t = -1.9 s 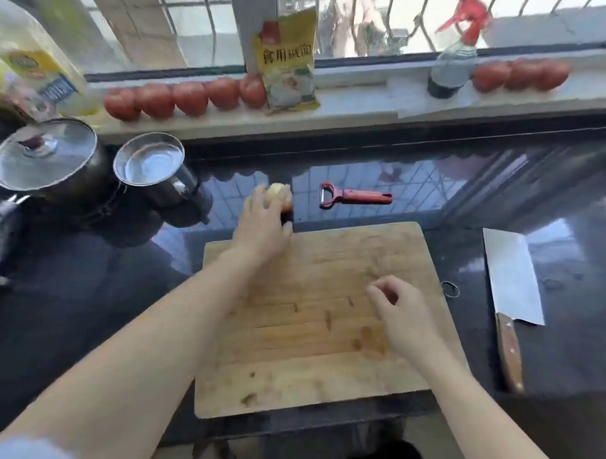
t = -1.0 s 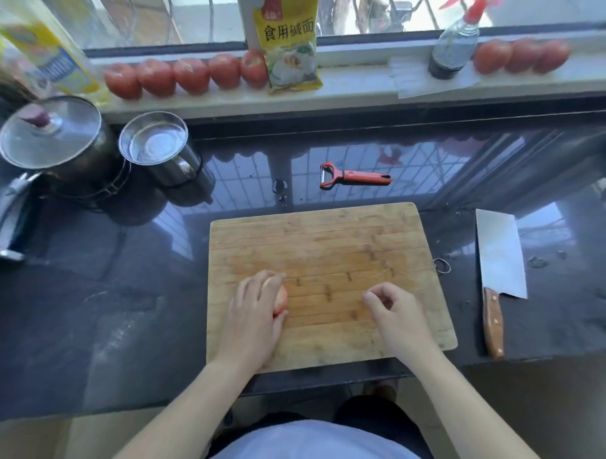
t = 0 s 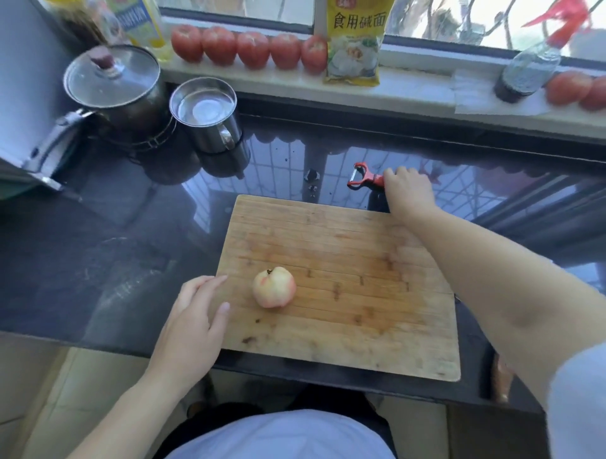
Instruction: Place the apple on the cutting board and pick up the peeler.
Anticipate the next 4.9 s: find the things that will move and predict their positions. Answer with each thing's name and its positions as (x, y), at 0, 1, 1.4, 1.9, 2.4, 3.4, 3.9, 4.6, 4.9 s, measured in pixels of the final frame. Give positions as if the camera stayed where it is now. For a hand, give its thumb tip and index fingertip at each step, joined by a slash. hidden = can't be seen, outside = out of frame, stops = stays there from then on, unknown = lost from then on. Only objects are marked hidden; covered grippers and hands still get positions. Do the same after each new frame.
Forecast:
red and yellow apple: (274, 288) (274, 288) (274, 288) (274, 288) (274, 288) (316, 252) (307, 263) (310, 256) (305, 256)
red Y-shaped peeler: (383, 181) (373, 286) (371, 282) (373, 291) (370, 298) (366, 332) stops
left hand: (223, 300)/(226, 276) (235, 294)/(243, 278) (261, 257)/(274, 254) (237, 252)/(269, 262) (255, 266)/(273, 271) (327, 272)/(320, 233) (325, 282)/(321, 246) (323, 277)/(318, 239) (320, 267)/(306, 232)
right hand: (398, 194)/(394, 181) (380, 305)/(387, 284) (369, 284)/(381, 274) (371, 281)/(378, 274) (372, 284)/(377, 273) (325, 259)/(324, 246) (321, 269)/(320, 265) (364, 247)/(358, 251) (403, 263)/(395, 264)

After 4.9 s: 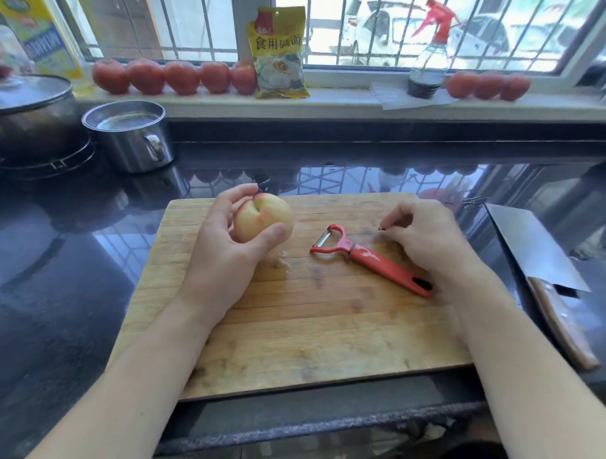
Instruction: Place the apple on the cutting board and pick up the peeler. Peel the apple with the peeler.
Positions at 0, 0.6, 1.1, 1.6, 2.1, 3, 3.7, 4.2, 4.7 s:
red and yellow apple: (263, 221) (253, 217) (245, 216) (261, 225) (263, 231) (272, 232) (266, 228) (260, 223) (260, 221)
red Y-shaped peeler: (369, 259) (368, 245) (320, 194) (313, 204) (309, 218) (334, 206) (334, 215) (375, 216) (363, 211)
left hand: (286, 226)/(259, 184) (229, 188)/(258, 205) (231, 195)/(263, 204) (244, 201)/(269, 202) (257, 205)/(272, 206) (265, 205)/(278, 215) (259, 209)/(277, 203) (245, 204)/(266, 204) (240, 198)/(255, 193)
right hand: (388, 229)/(379, 228) (345, 241)/(347, 221) (331, 204)/(318, 173) (318, 185)/(329, 218) (303, 201)/(313, 230) (336, 189)/(344, 226) (318, 199)/(323, 230) (344, 201)/(351, 222) (339, 194)/(345, 228)

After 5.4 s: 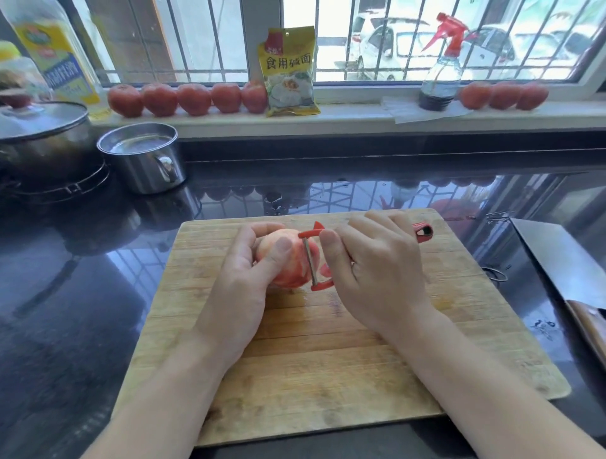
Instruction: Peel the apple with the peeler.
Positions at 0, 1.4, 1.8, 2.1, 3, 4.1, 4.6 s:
red Y-shaped peeler: (366, 246) (387, 245) (404, 242) (369, 249) (411, 243) (404, 236) (382, 242)
left hand: (288, 234)/(292, 228) (287, 237)/(303, 224) (277, 227)/(286, 228) (290, 231)/(288, 229) (271, 233)/(281, 224) (282, 222)/(285, 231) (300, 241)/(290, 233)
right hand: (337, 220)/(346, 257) (348, 218)/(352, 249) (369, 208)/(375, 247) (337, 220)/(343, 254) (366, 217)/(372, 247) (370, 206)/(371, 241) (348, 215)/(352, 248)

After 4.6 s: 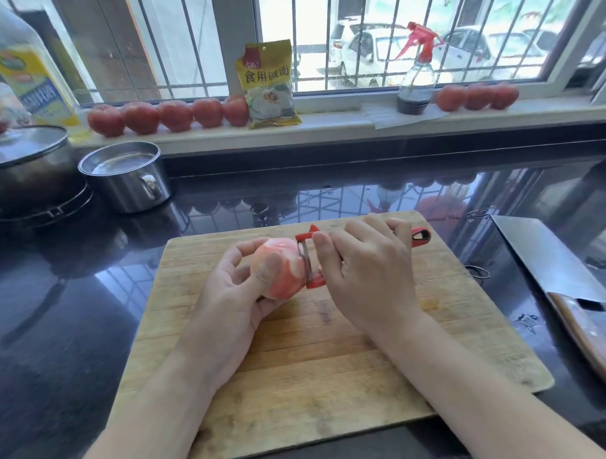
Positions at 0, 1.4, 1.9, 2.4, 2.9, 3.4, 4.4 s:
red and yellow apple: (279, 268) (266, 264) (276, 268) (270, 262) (274, 261) (277, 263) (281, 266)
red Y-shaped peeler: (364, 249) (407, 255) (360, 252) (411, 238) (371, 244) (369, 250) (369, 249)
left hand: (281, 254)/(274, 245) (243, 244)/(273, 246) (268, 249)/(283, 238) (250, 239)/(268, 229) (246, 229)/(274, 237) (254, 235)/(278, 241) (274, 244)/(278, 235)
right hand: (329, 224)/(336, 255) (374, 221)/(374, 255) (322, 225)/(332, 261) (364, 210)/(370, 244) (336, 216)/(345, 252) (327, 224)/(337, 255) (329, 224)/(339, 255)

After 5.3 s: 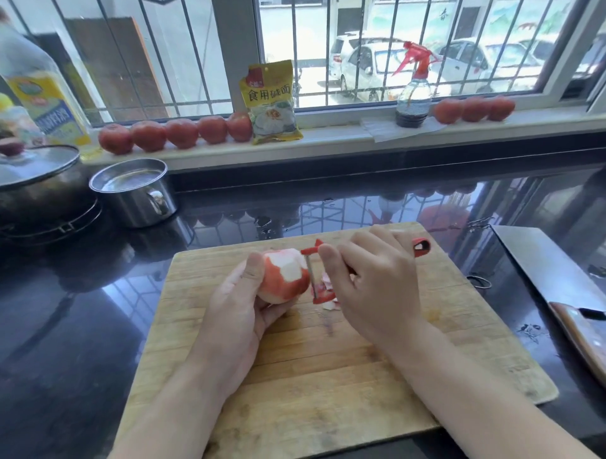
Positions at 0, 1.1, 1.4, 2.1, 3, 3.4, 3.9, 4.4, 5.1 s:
red Y-shaped peeler: (366, 262) (395, 251) (359, 265) (360, 265) (357, 265) (381, 258) (363, 265) stops
left hand: (254, 252)/(285, 257) (253, 251)/(287, 257) (258, 253)/(291, 257) (258, 252)/(289, 256) (269, 257)/(294, 260) (262, 254)/(297, 262) (259, 257)/(290, 259) (261, 260)/(291, 259) (257, 256)/(288, 257)
right hand: (334, 235)/(342, 268) (355, 224)/(363, 258) (324, 237)/(333, 271) (329, 236)/(339, 273) (323, 240)/(333, 275) (342, 230)/(350, 265) (332, 238)/(339, 272) (327, 238)/(335, 273) (326, 238)/(332, 271)

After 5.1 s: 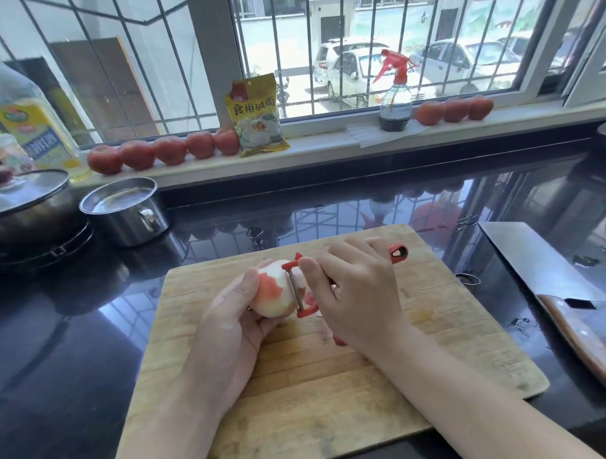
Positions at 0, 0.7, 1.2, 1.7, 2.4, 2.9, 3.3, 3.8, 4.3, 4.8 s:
red Y-shaped peeler: (347, 272) (367, 263) (344, 273) (379, 259) (346, 271) (387, 252) (361, 266) (357, 266) (389, 254) (350, 270)
left hand: (248, 268)/(279, 267) (238, 264)/(268, 260) (274, 269)/(278, 263) (249, 269)/(278, 270) (261, 271)/(287, 270) (258, 275)/(289, 278) (277, 273)/(285, 270) (285, 289)/(287, 266) (273, 278)/(274, 255) (304, 297)/(291, 264)
right hand: (313, 247)/(323, 278) (333, 237)/(341, 268) (309, 249)/(318, 278) (339, 233)/(347, 263) (310, 250)/(323, 277) (345, 229)/(358, 260) (333, 239)/(342, 275) (320, 246)/(333, 275) (354, 228)/(361, 262) (312, 252)/(327, 277)

